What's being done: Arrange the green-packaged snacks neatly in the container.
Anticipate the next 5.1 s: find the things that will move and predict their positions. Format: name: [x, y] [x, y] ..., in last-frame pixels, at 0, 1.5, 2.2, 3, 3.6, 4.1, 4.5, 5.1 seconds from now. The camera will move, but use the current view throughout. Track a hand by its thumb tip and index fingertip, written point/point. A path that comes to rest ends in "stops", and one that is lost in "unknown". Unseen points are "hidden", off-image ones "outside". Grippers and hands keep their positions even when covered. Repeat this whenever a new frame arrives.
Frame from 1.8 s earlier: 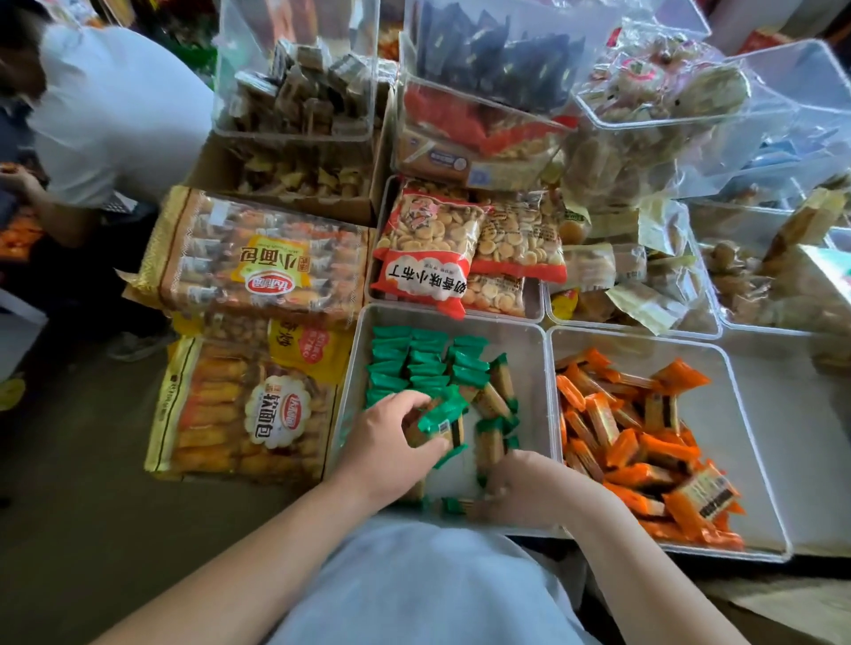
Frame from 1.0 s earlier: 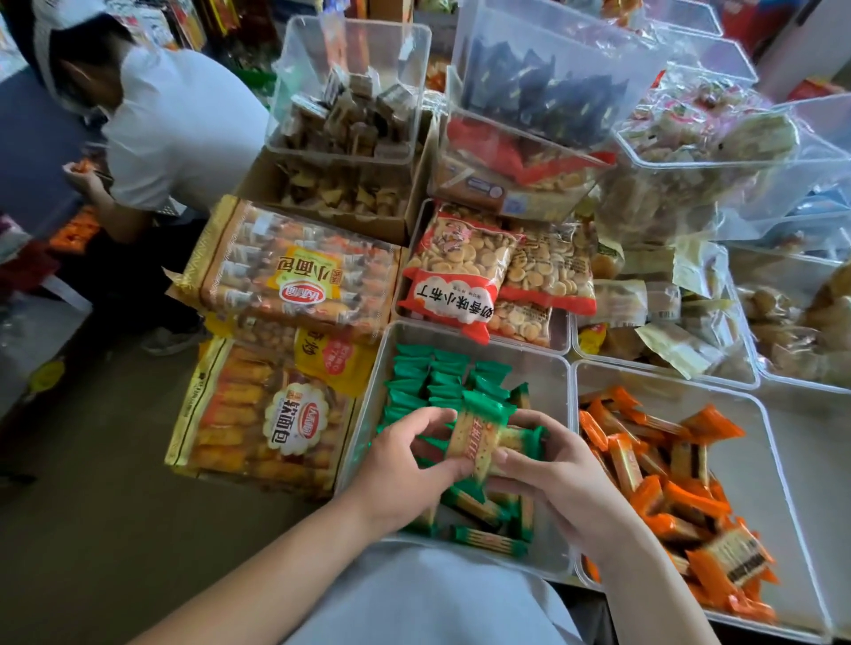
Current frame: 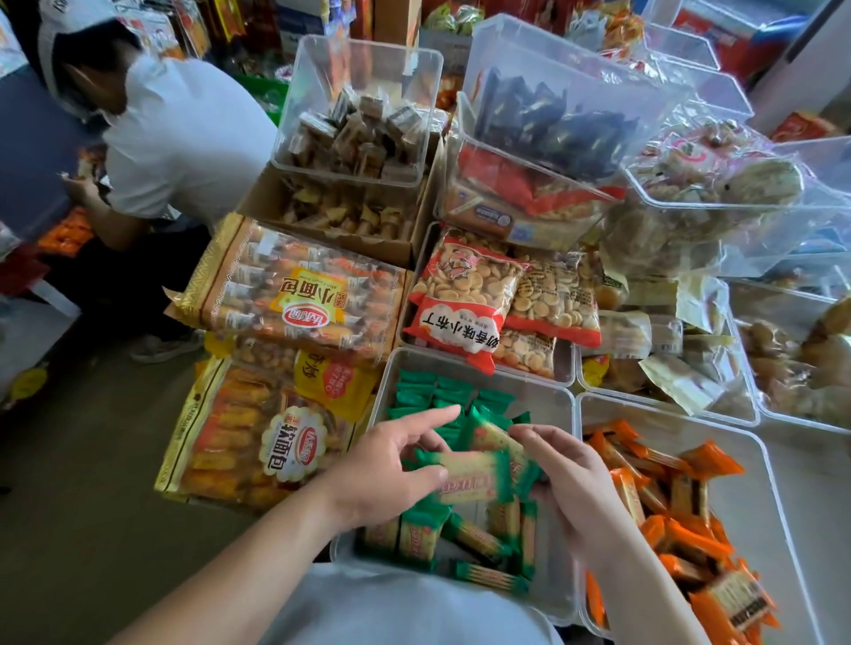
green-wrapped biscuit packet: [489, 577] [489, 577] [489, 577] [516, 585] [484, 472] [487, 465] [475, 457] [487, 461]
green-wrapped biscuit packet: [476, 537] [476, 537] [463, 532] [563, 513] [541, 460] [532, 486] [527, 477] [504, 476]
left hand: [446, 465]/[460, 408] [429, 471]/[431, 433] [439, 516]/[451, 493] [525, 603]/[493, 595] [474, 472]/[473, 464] [477, 472]/[473, 460] [468, 468]/[462, 456] [492, 476]/[492, 460]
right hand: [516, 435]/[506, 438] [482, 477]/[506, 439] [463, 538]/[472, 523] [569, 502]/[575, 496] [519, 476]/[544, 480] [517, 487]/[555, 483] [532, 468]/[553, 446] [500, 461]/[508, 440]

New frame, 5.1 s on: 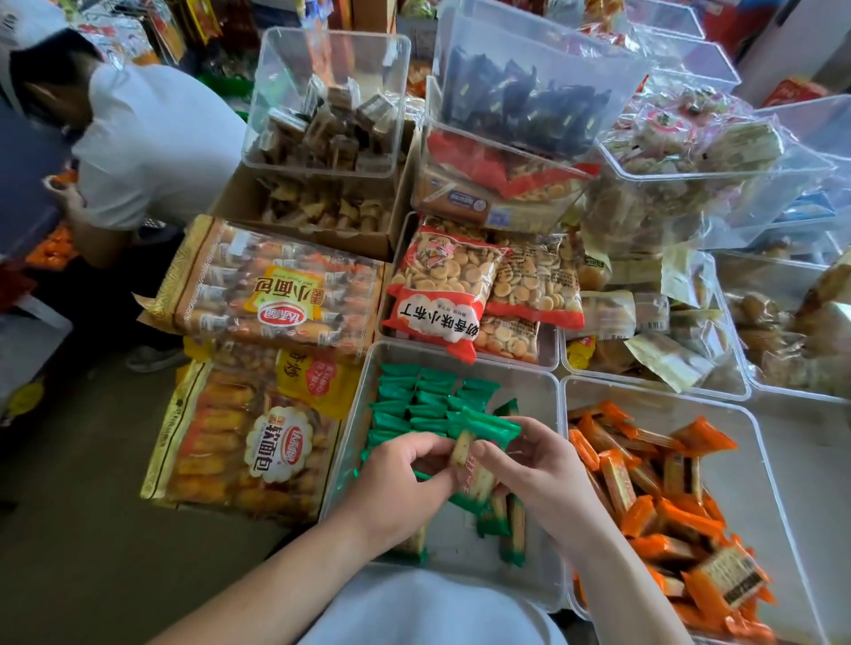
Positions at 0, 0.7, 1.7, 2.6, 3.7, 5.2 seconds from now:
green-wrapped biscuit packet: [483, 464] [459, 483] [454, 489] [454, 489] hidden hidden
green-wrapped biscuit packet: [515, 529] hidden [516, 522] [580, 533] [480, 478] [485, 435]
green-wrapped biscuit packet: [492, 515] hidden hidden [502, 504] [450, 464] [430, 440]
left hand: [468, 464]/[469, 448] [416, 470]/[420, 452] [537, 543]/[526, 515] [541, 560]/[526, 523] [459, 482]/[474, 442] [433, 468]/[427, 411]
right hand: [476, 449]/[484, 428] [445, 494]/[476, 459] [571, 527]/[567, 521] [576, 504]/[601, 482] [497, 458]/[487, 423] [502, 425]/[509, 403]

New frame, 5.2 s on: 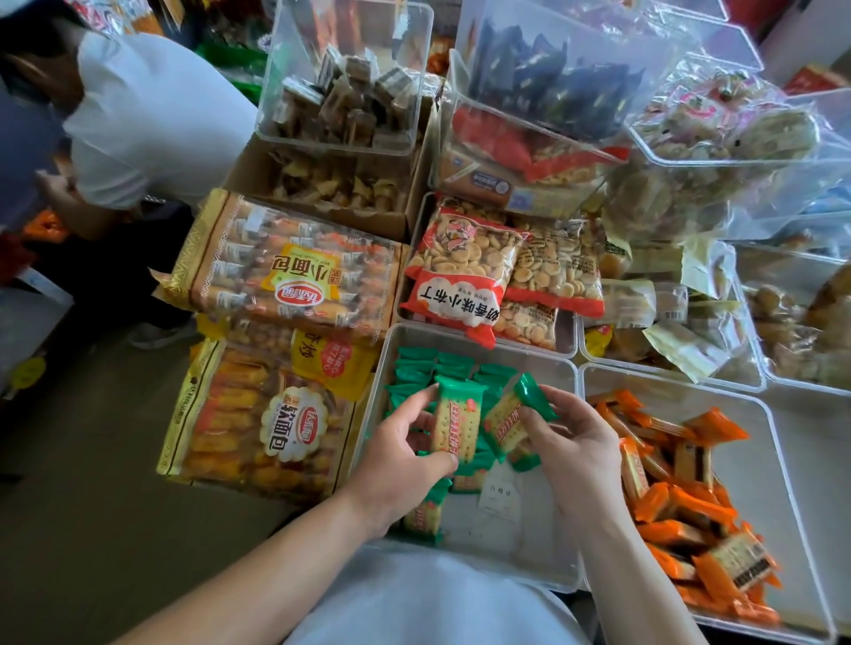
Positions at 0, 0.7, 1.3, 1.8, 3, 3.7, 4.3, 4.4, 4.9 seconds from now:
green-wrapped biscuit packet: [512, 419] [492, 421] [492, 462] [505, 498] [466, 505] stops
green-wrapped biscuit packet: [456, 423] [456, 406] [471, 439] [507, 473] [476, 472] [476, 472] hidden hidden hidden
green-wrapped biscuit packet: [518, 434] [518, 434] [518, 434] [518, 434] [515, 437] [509, 446] [499, 449] [492, 453] [434, 440]
green-wrapped biscuit packet: [528, 407] [528, 407] [528, 407] [528, 407] [528, 407] [515, 416] [524, 455] [517, 465] [517, 459]
left hand: [458, 451]/[453, 395] [470, 420]/[460, 408] [486, 451]/[475, 406] [459, 453]/[446, 411] [440, 481]/[440, 452] [442, 437]/[445, 413] [496, 469]/[481, 427] [495, 475]/[482, 435] [435, 455]/[427, 416]
right hand: [527, 410]/[535, 389] [497, 426]/[513, 411] [483, 467]/[492, 407] [508, 512]/[506, 469] [518, 468]/[522, 454] [521, 420]/[522, 399] [520, 440]/[524, 421] [517, 448]/[517, 427] [533, 451]/[530, 435]

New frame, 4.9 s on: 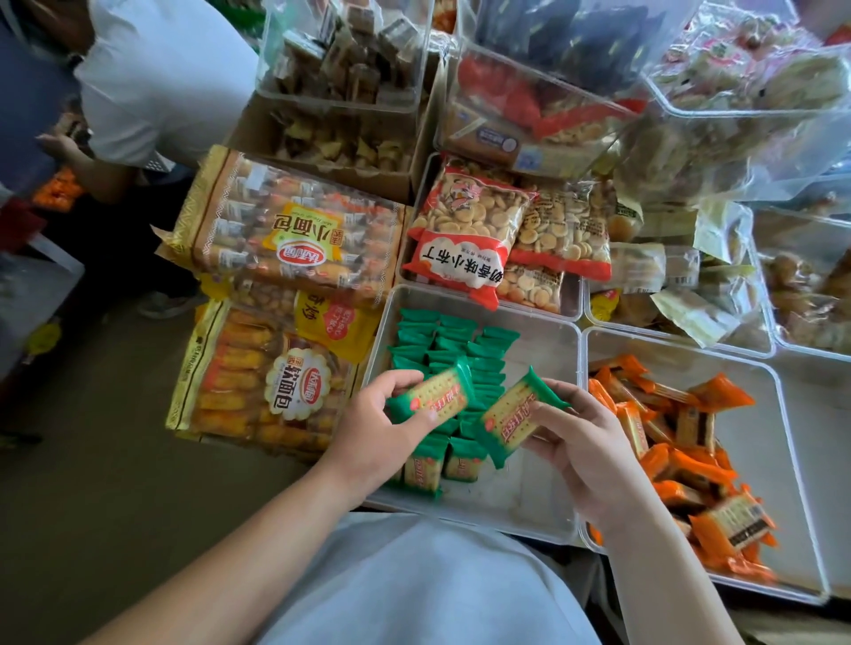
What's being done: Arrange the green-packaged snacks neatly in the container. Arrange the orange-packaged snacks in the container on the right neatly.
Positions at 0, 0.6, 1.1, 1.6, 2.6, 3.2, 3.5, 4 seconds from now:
green-wrapped biscuit packet: [433, 396] [454, 458] [454, 464] [425, 468] stops
green-wrapped biscuit packet: [516, 415] [542, 430] [491, 470] [462, 477] stops
left hand: [434, 409]/[427, 372] [445, 453]/[461, 427] [455, 464]/[463, 451] [413, 447]/[427, 436] [402, 460]/[408, 436] [436, 475]/[441, 439] [444, 469]/[448, 436] [607, 547]/[605, 510]
right hand: [531, 407]/[530, 392] [549, 430]/[568, 417] [505, 486]/[498, 469] [472, 481]/[489, 476] [462, 476]/[475, 474] [469, 456]/[478, 436] [494, 463]/[499, 439] [688, 570]/[678, 546]

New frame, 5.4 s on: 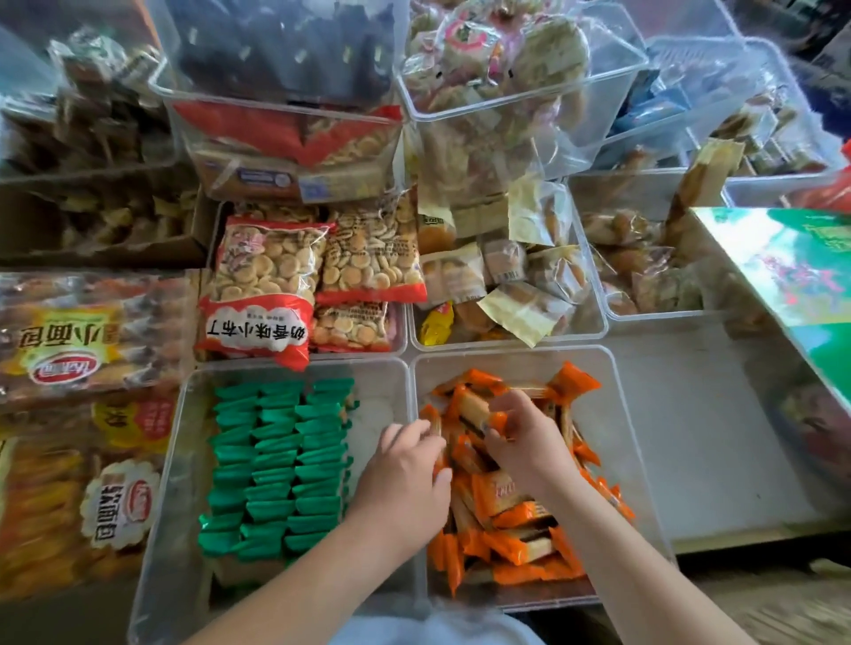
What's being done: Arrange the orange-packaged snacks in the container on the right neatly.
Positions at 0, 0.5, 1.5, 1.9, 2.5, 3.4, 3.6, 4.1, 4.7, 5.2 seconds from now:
orange-wrapped biscuit packet: hidden hidden hidden hidden hidden [520, 436] [520, 431] [523, 419] [513, 437] [569, 446]
left hand: [450, 454]/[449, 427] [504, 425]/[459, 391] [500, 424]/[457, 394] [515, 430]/[476, 396] [513, 459]/[516, 444] [444, 410]/[454, 404] [461, 407]/[479, 408] [518, 452]/[500, 413] [495, 450]/[505, 414] [495, 422]/[472, 405]
right hand: [490, 428]/[490, 408] [528, 426]/[522, 406] [537, 439]/[531, 420] [538, 453]/[533, 428] [526, 465]/[519, 425] [534, 431]/[534, 413] [521, 418]/[526, 383] [523, 409]/[537, 403] [537, 422]/[531, 405] [577, 423]/[581, 419]

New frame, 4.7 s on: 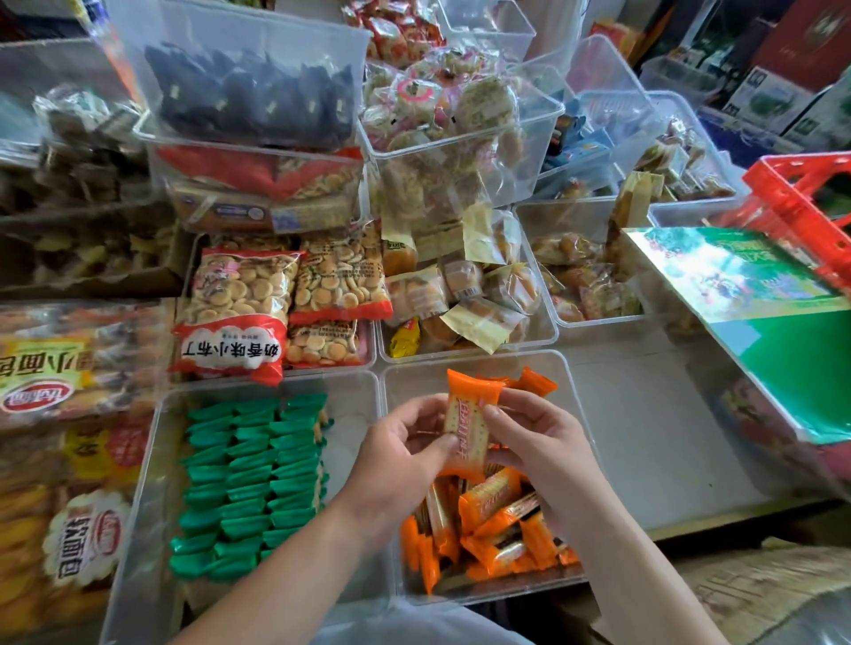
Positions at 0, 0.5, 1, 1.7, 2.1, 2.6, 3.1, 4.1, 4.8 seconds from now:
orange-wrapped biscuit packet: [468, 423] [523, 435] [525, 438] [507, 441] [505, 452] [497, 481] [483, 497] [529, 439] [423, 404]
orange-wrapped biscuit packet: hidden hidden [457, 440] [433, 429] [437, 472] [438, 490] [484, 455] [539, 413] [424, 384]
orange-wrapped biscuit packet: hidden hidden hidden hidden hidden hidden hidden [466, 443] [370, 420]
left hand: [454, 437]/[460, 403] [459, 424]/[439, 412] [465, 437]/[447, 427] [435, 415]/[429, 409] [435, 484]/[426, 420] [421, 469]/[425, 432] [466, 464]/[457, 453] [472, 445]/[457, 434] [368, 425]/[359, 406]
right hand: [487, 406]/[482, 394] [528, 412]/[532, 410] [532, 417]/[536, 415] [522, 417]/[526, 411] [508, 423]/[511, 416] [509, 438]/[503, 439] [477, 472]/[490, 450] [529, 417]/[543, 414] [416, 408]/[429, 383]

